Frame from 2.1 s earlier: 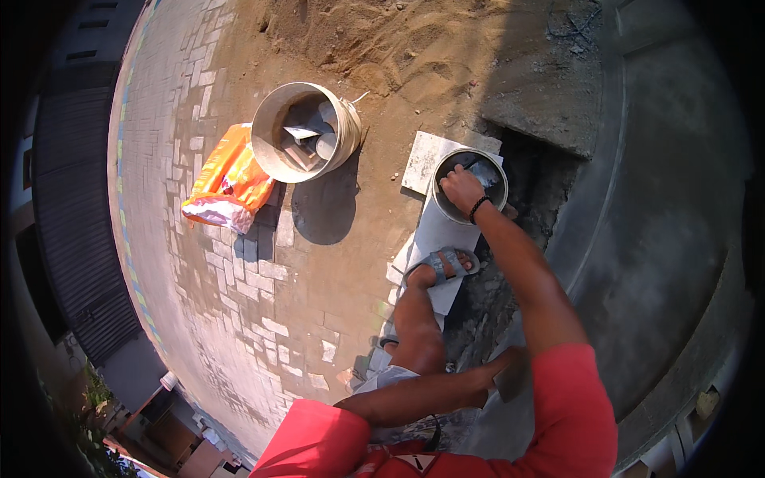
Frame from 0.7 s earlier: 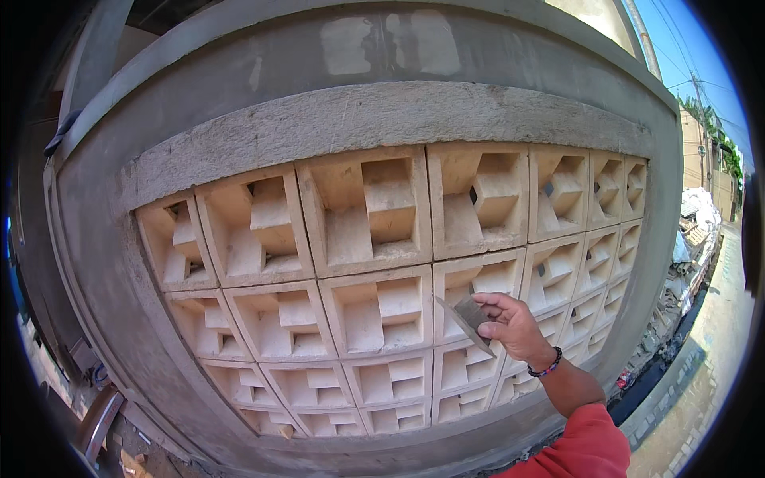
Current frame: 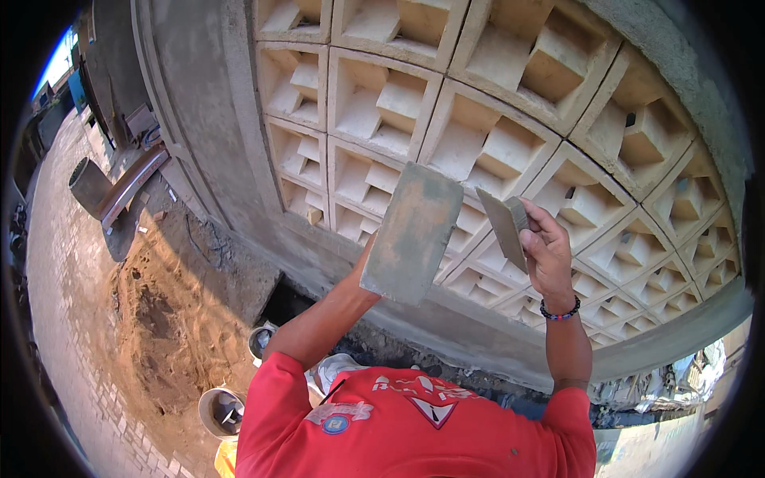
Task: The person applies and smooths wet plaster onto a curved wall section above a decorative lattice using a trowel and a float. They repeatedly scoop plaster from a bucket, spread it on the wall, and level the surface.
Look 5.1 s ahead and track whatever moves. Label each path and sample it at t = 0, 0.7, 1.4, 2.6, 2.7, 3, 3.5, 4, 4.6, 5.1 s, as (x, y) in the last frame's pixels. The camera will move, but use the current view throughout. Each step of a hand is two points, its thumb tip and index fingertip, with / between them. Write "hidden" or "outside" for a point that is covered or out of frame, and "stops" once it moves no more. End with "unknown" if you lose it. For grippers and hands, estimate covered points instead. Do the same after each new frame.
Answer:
small metal plastering trowel: (507, 227) (459, 277) hidden hidden hidden hidden hidden hidden hidden hidden
large rectangular plastering float: (412, 233) (416, 220) (325, 225) (303, 241) (303, 241) (303, 243) (306, 245) (306, 244) (314, 241) (303, 244)
left hand: (405, 219)/(424, 204) (409, 206)/(419, 208) (315, 210)/(329, 203) (314, 228)/(319, 220) (312, 226)/(319, 220) (318, 231)/(320, 233) (324, 231)/(325, 239) (325, 233)/(325, 241) (323, 238)/(321, 247) (318, 239)/(320, 244)
right hand: (524, 234)/(519, 201) (475, 276)/(464, 252) unknown

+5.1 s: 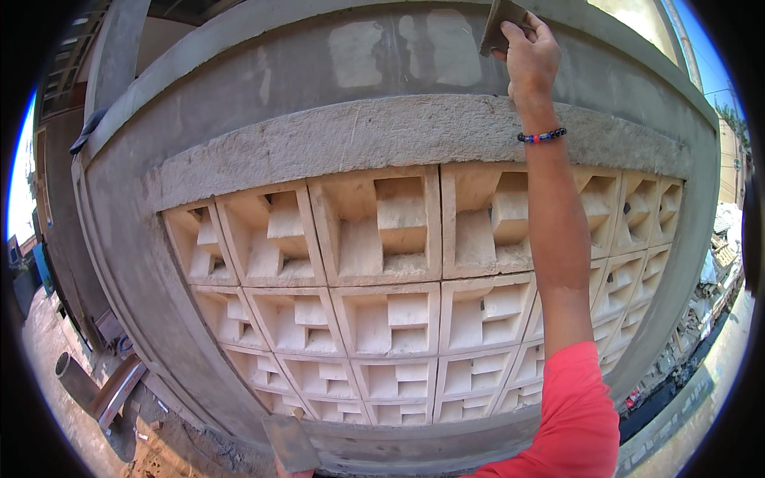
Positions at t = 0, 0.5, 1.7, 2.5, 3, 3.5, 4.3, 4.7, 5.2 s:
small metal plastering trowel: (502, 26) (531, 14) (394, 3) (427, 289) (361, 374) (339, 390) (339, 392) stops
large rectangular plastering float: (290, 443) (308, 439) (308, 440) (370, 389) (362, 387) (341, 400) (340, 403) stops
left hand: (301, 436)/(304, 439) (315, 432)/(310, 421) (302, 427)/(309, 419) (357, 387)/(369, 376) (349, 384)/(359, 370) (326, 398)/(339, 386) (324, 400)/(337, 389) stops
right hand: (508, 23)/(518, 13) (544, 7)/outside outside (439, 277)/(418, 250) (384, 308)/(373, 281) (550, 15)/(539, 3) (540, 12)/outside (539, 18)/(524, 3) (547, 14)/(538, 1)

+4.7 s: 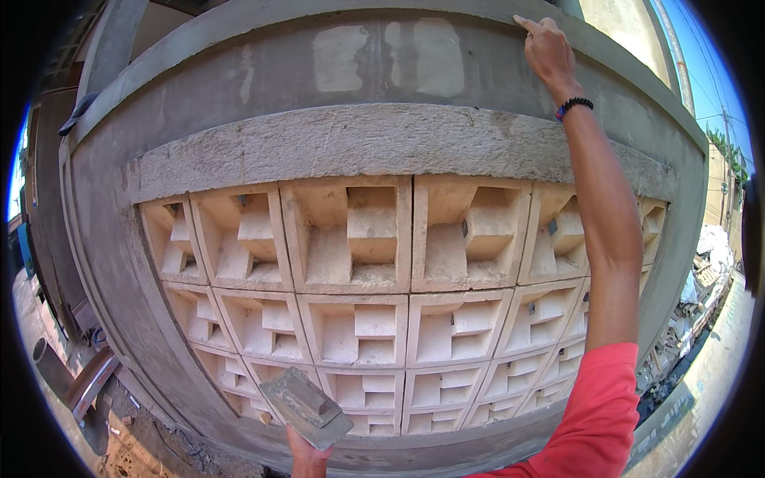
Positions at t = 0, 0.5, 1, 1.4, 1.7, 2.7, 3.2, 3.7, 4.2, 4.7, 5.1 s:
small metal plastering trowel: (305, 400) (302, 403) (301, 405) (303, 405) (302, 406) (310, 408) (305, 408) (316, 408) (322, 423) (305, 433) (310, 420)
large rectangular plastering float: (306, 411) (303, 412) (303, 415) (304, 415) (303, 415) (311, 418) (306, 418) (316, 419) (322, 433) (308, 444) (309, 430)
left hand: (290, 407)/(303, 397) (287, 409)/(300, 399) (286, 409)/(299, 398) (287, 411)/(299, 400) (288, 410)/(300, 400) (294, 413)/(307, 402) (290, 414)/(302, 403) (300, 415)/(314, 402) (304, 430)/(322, 419) (291, 434)/(305, 420) (295, 422)/(309, 410)
right hand: (533, 31)/(518, 15) (541, 28)/(533, 15) (532, 34)/(522, 20) (522, 27)/(520, 22) (520, 27)/(521, 24) (486, 59)/(484, 48) (468, 44)/(473, 44) unknown

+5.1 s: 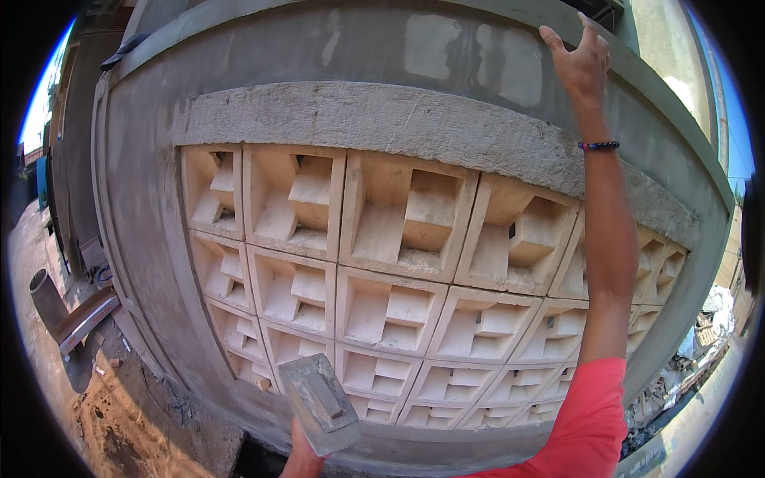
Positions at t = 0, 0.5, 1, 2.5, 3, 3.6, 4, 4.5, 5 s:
small metal plastering trowel: (323, 396) (321, 391) (344, 378) (655, 81) (542, 11) (619, 48) outside (639, 59) (513, 5)
large rectangular plastering float: (319, 405) (318, 400) (343, 390) hidden (251, 412) (259, 409) (261, 409) (252, 399) (263, 406)
left hand: (306, 395)/(323, 385) (304, 392)/(319, 383) (326, 381)/(343, 370) (269, 436)/(260, 421) (254, 426)/(254, 416) (255, 419)/(257, 410) (253, 418)/(255, 410) (251, 410)/(254, 403) (255, 415)/(259, 409)
right hand: (555, 33)/(581, 21) outside unknown

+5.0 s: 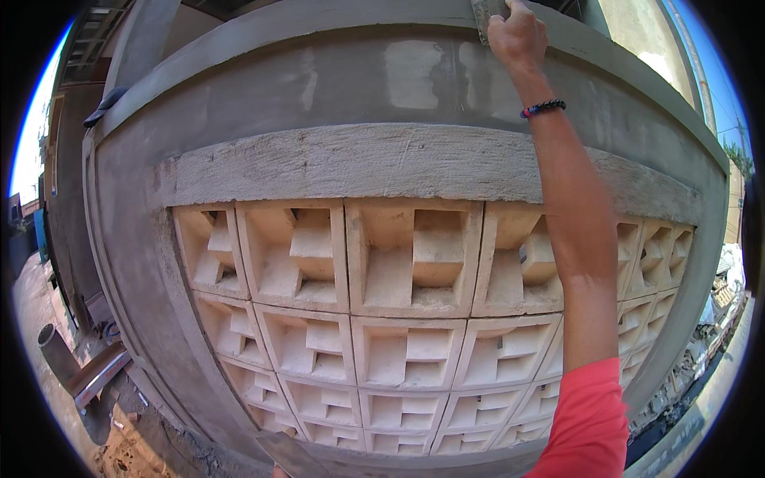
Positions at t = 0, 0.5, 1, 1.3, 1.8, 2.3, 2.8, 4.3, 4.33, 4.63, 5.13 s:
small metal plastering trowel: (485, 17) (501, 1) (273, 52) (526, 9) (463, 17) (427, 25) (334, 415) outside outside outside outside
large rectangular plastering float: (290, 455) (267, 457) (265, 449) (263, 451) (270, 443) (296, 452) outside outside outside outside outside
left hand: (284, 464)/(287, 458) (268, 462)/(270, 453) (261, 463)/(260, 453) (260, 466)/(256, 453) (273, 454)/(276, 446) (293, 451)/(300, 446) outside outside outside outside outside
right hand: (494, 15)/outside outside (309, 42)/(307, 20) (528, 8)/outside (480, 7)/outside (458, 16)/(463, 3) (342, 408)/(333, 392) outside outside outside outside

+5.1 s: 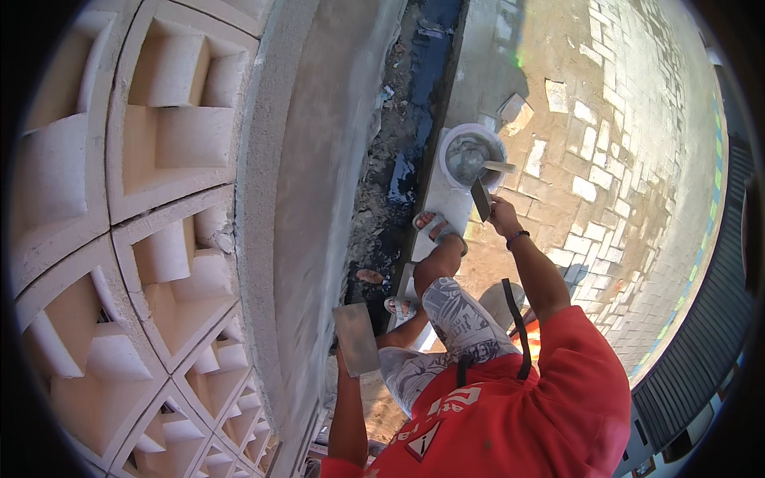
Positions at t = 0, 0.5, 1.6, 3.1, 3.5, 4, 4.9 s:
small metal plastering trowel: (480, 198) (468, 159) (461, 166) hidden hidden hidden hidden
large rectangular plastering float: (356, 339) (359, 322) (361, 310) outside outside outside outside
left hand: (345, 334)/(353, 326) (346, 323)/(355, 315) (347, 311)/(357, 302) outside outside outside outside
right hand: (489, 205)/(484, 194) (474, 166)/(474, 158) (466, 167)/(462, 160) unknown

